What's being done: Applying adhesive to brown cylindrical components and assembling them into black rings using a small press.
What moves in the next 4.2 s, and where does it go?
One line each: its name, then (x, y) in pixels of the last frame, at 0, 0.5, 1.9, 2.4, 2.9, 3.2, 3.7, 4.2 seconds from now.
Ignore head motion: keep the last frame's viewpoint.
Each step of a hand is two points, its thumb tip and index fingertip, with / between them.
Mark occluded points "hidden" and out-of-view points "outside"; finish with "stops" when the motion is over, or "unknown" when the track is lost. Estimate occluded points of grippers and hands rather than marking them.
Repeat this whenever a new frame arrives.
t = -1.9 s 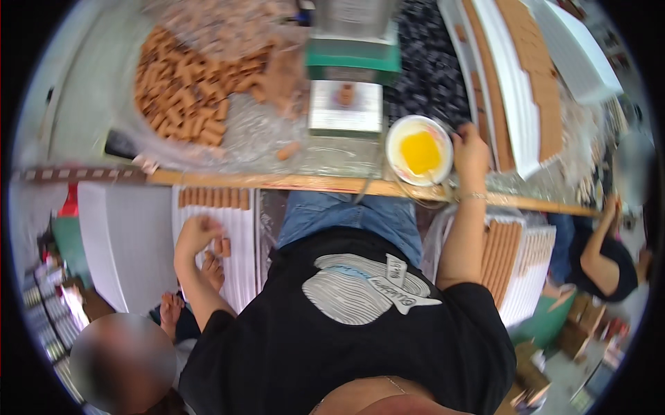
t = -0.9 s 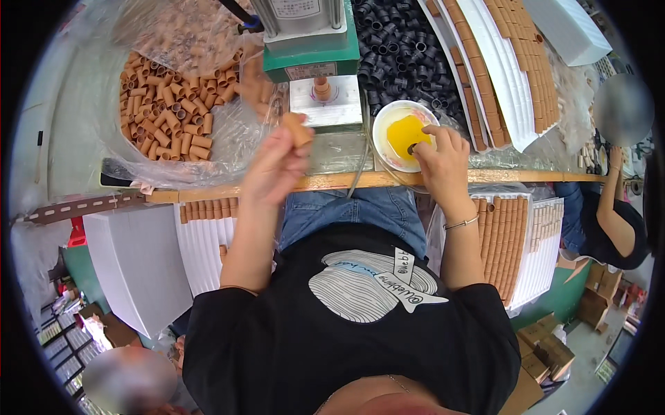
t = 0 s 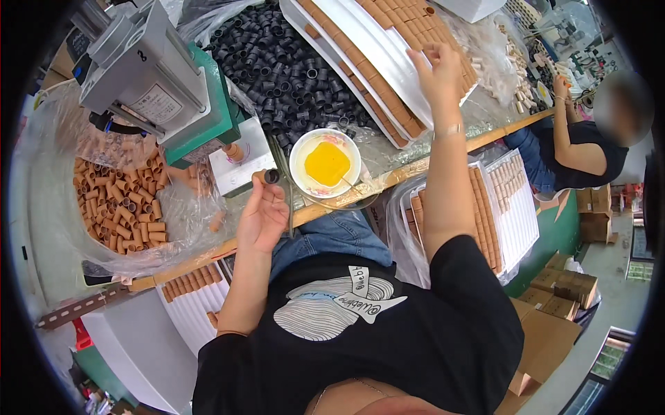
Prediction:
brown assembled tube: (234, 153) (234, 153) (269, 211) (267, 208) (168, 224) (172, 296) (205, 319) (202, 318)
brown tube: (261, 177) (245, 173) (233, 153) stops
black ring: hidden hidden hidden hidden hidden (362, 129) (373, 130) (345, 165)
left hand: (251, 182)/(260, 176) (246, 177)/(238, 163) (275, 225)/(278, 187) (294, 205)/(267, 184) (184, 212)/(179, 213) (185, 294)/(178, 294) (202, 310)/(197, 314) (161, 242)/(159, 232)
right hand: (409, 54)/(426, 49) (351, 132)/(359, 101) (299, 194)/(292, 176) (273, 200)/(294, 191) (372, 127)/(372, 125) (364, 130)/(363, 128) (380, 133)/(383, 132) (356, 169)/(356, 166)

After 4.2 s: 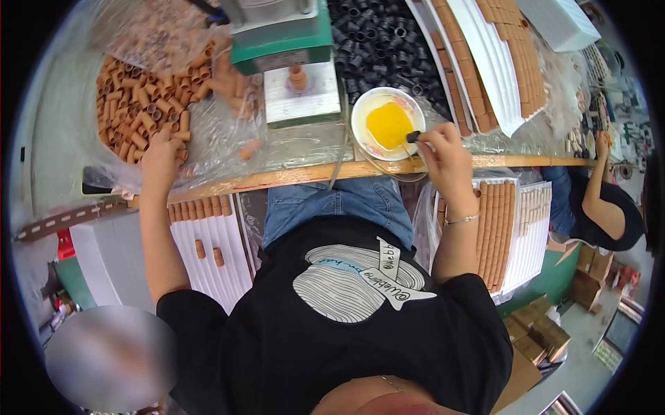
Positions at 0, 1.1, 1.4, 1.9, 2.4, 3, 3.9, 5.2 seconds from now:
brown tube: (297, 79) (297, 79) (297, 79) (297, 79) (297, 79) (248, 85) hidden (334, 149)
black ring: (414, 136) (367, 122) (343, 123) (326, 118) hidden hidden hidden hidden
brown tube: hidden (347, 120) (333, 117) (306, 112) (316, 112) (306, 79) stops
short brown cap: hidden hidden hidden (526, 50) (343, 120) hidden hidden hidden
black ring: hidden hidden hidden hidden hidden hidden (418, 84) (357, 115)
brown tube: hidden hidden hidden hidden hidden hidden (185, 121) (326, 124)
left hand: (180, 156)/(181, 145) (334, 123)/(347, 117) (315, 118)/(331, 112) (296, 116)/(301, 104) (319, 119)/(301, 101) (266, 90)/(252, 76) (193, 128)/(180, 121) (332, 116)/(343, 113)
right hand: (422, 144)/(424, 141) (374, 136)/(378, 130) (466, 94)/(479, 88) (511, 52)/(521, 59) (344, 131)/(339, 101) (303, 94)/(315, 73) (419, 84)/(422, 80) (357, 130)/(363, 122)

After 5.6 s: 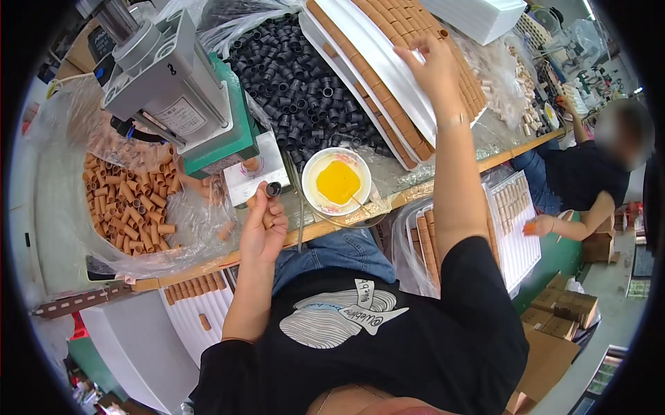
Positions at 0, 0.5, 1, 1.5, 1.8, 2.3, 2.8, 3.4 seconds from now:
brown tube: (267, 218) (234, 210) (253, 210) (195, 208) (200, 212) (207, 220) (217, 228) (291, 216)
brown tube: (250, 163) (250, 163) (250, 163) (195, 188) (171, 223) (190, 218) (218, 212) hidden
brown tube: (263, 194) (245, 193) (266, 190) (252, 162) stops
short brown cap: hidden (347, 121) (284, 193) hidden hidden hidden hidden hidden
black ring: hidden hidden hidden hidden (359, 142) (367, 152) (344, 189) (294, 187)
brown tube: hidden hidden hidden hidden hidden hidden (235, 206) (284, 183)
left hand: (255, 193)/(263, 184) (251, 194)/(236, 184) (277, 202)/(261, 182) (188, 192)/(190, 180) (180, 220)/(174, 215) (177, 186)/(169, 181) (244, 214)/(225, 206) (279, 185)/(292, 179)
right hand: (399, 51)/(415, 45) (349, 136)/(356, 113) (286, 206)/(280, 180) (255, 173)/(260, 150) (363, 145)/(363, 141) (367, 150)/(369, 146) (349, 192)/(350, 188) (302, 201)/(302, 195)

